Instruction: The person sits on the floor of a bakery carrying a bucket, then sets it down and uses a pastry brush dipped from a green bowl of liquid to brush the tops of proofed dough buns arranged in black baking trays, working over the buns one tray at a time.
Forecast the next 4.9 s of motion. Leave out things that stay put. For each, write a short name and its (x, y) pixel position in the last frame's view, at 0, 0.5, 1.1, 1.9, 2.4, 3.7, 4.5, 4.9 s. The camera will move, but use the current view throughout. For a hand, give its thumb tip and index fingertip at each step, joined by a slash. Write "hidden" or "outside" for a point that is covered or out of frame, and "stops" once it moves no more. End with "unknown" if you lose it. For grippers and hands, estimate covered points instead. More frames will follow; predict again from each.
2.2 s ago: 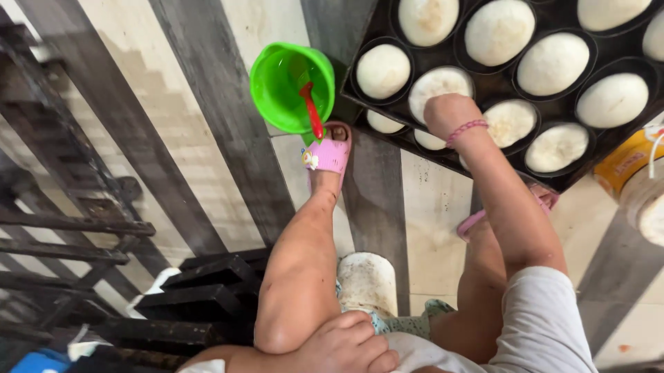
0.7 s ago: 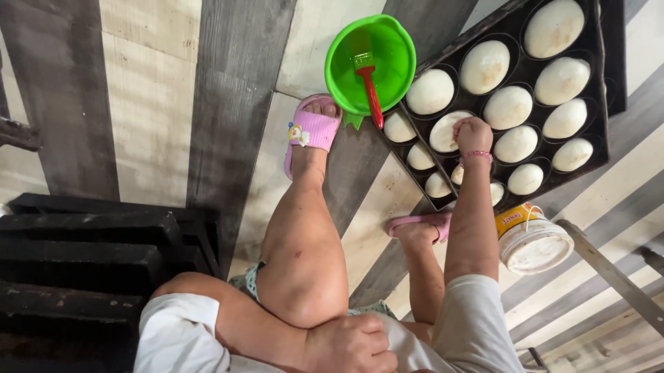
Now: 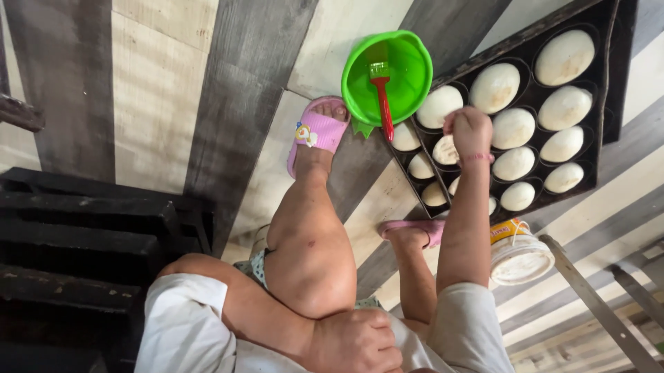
left hand: (386, 367)/(376, 358) (394, 364)/(380, 355) (395, 357)/(385, 350) (402, 360)/(384, 350) (408, 348)/(396, 340) (416, 340)/(403, 334) (410, 338)/(406, 333) (410, 339)/(405, 335)
right hand: (460, 118)/(448, 121) (445, 106)/(433, 112) (443, 109)/(435, 115) (433, 112)/(424, 118) (488, 86)/(477, 94) (488, 100)/(480, 106) (503, 136)/(491, 140) (511, 133)/(500, 139)

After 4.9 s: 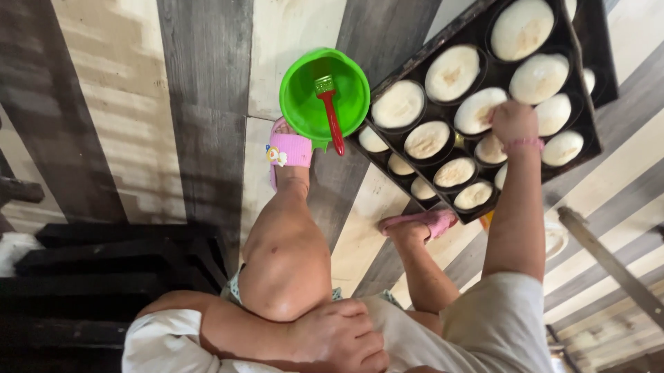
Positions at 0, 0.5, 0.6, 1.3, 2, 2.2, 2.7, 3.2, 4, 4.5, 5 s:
left hand: (372, 358)/(367, 355) (368, 363)/(363, 358) (369, 363)/(363, 356) (375, 372)/(368, 370) (373, 351)/(379, 338) (358, 344)/(365, 335) (352, 341)/(359, 331) (354, 344)/(363, 328) (350, 342)/(362, 328) (328, 344)/(345, 332) (332, 342)/(346, 330)
right hand: (490, 114)/(481, 121) (468, 113)/(459, 119) (468, 114)/(460, 121) (513, 142)/(501, 146) (487, 132)/(482, 134) (480, 125)/(476, 128) (479, 136)/(470, 141) (476, 141)/(468, 144) (517, 154)/(505, 155) (497, 160)/(487, 158) (500, 151)/(492, 152)

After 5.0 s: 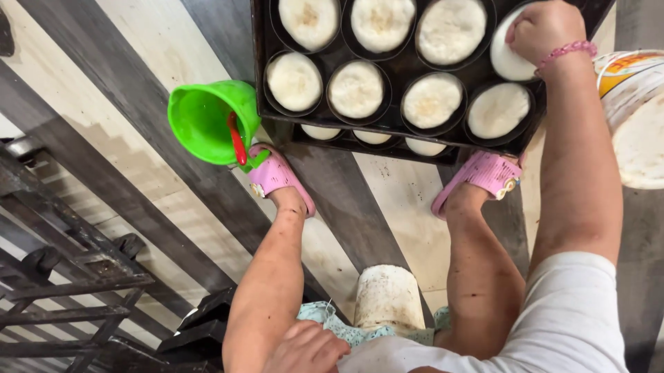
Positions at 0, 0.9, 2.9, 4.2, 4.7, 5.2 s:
left hand: (332, 365)/(341, 348) (335, 360)/(336, 350) (333, 334)/(341, 319) (335, 330)/(334, 318) (329, 334)/(326, 325) (331, 333)/(330, 324)
right hand: (523, 30)/(514, 39) (518, 33)/(511, 40) (531, 33)/(527, 34) outside outside outside

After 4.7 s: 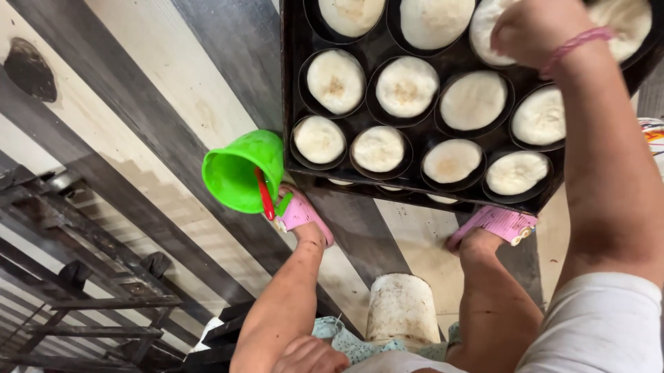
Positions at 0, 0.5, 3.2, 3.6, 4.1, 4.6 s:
left hand: (336, 368)/(334, 360) (338, 366)/(338, 358) (308, 289)/(305, 287) (323, 261)/(320, 259) (352, 212)/(348, 210) outside/(316, 372)
right hand: (504, 33)/(500, 38) (504, 6)/(506, 13) unknown

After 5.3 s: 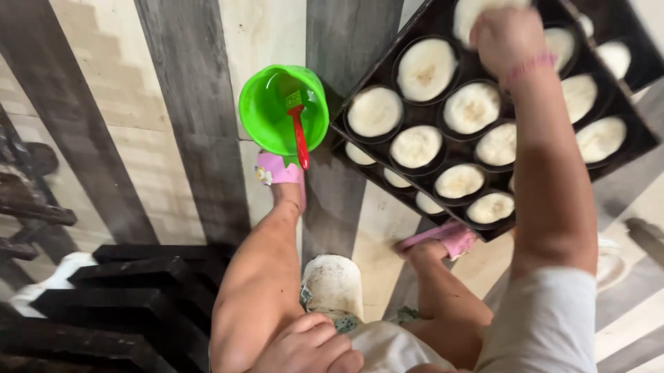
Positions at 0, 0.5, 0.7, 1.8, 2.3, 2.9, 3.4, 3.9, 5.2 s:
green plastic dipper bowl: (283, 110) (283, 110) (283, 110) (283, 110) (283, 110) (283, 110) (283, 110) (283, 110) (287, 78)
white lidded bucket with yellow label: (612, 259) (612, 259) (612, 259) (612, 259) (572, 267) (570, 256) (502, 274) (505, 297) (540, 266)
left hand: (345, 370)/(345, 359) outside (359, 355)/(362, 347) (273, 357)/(274, 351) (262, 346)/(254, 336) (277, 326)/(267, 314) (286, 335)/(276, 326) (271, 342)/(260, 334) (286, 116)/(273, 112)
right hand: (485, 24)/(476, 40) (545, 273)/(534, 272) (537, 316)/(525, 314) (484, 361)/(473, 361) (515, 233)/(522, 223) (520, 230)/(528, 228) (463, 239)/(464, 241) (465, 268)/(472, 266) (496, 258)/(517, 256)

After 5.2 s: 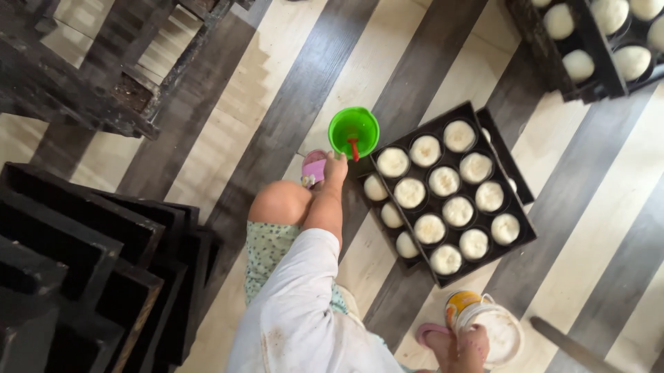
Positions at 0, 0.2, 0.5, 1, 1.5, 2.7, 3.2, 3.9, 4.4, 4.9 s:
green plastic dipper bowl: (354, 133) (359, 135) (362, 144) (409, 144) (452, 266) (468, 266) (472, 245) (477, 248) (471, 251) (475, 254)
red-handled pastry brush: (354, 146) (354, 146) (354, 146) (354, 146) (354, 146) (457, 284) (474, 281) (470, 282) (469, 284) (466, 279)
white lidded bucket with yellow label: (485, 327) (489, 325) (499, 324) (501, 330) stops
left hand: (344, 150)/(332, 149) (352, 152)/(339, 155) (352, 152)/(343, 155) (386, 147)/(383, 133) (435, 243)/(446, 223) (445, 250)/(463, 234) (447, 225)/(458, 205) (452, 234)/(466, 213) (452, 240)/(467, 222) (457, 242)/(474, 227)
right hand: (451, 321)/(467, 323) (449, 315)/(470, 318) (449, 321)/(473, 316) (446, 279)/(460, 272) (427, 299)/(457, 290) (473, 316)/(480, 311) (497, 335)/(499, 318) (494, 331)/(496, 317) (491, 321)/(492, 314) (490, 316)/(489, 306)

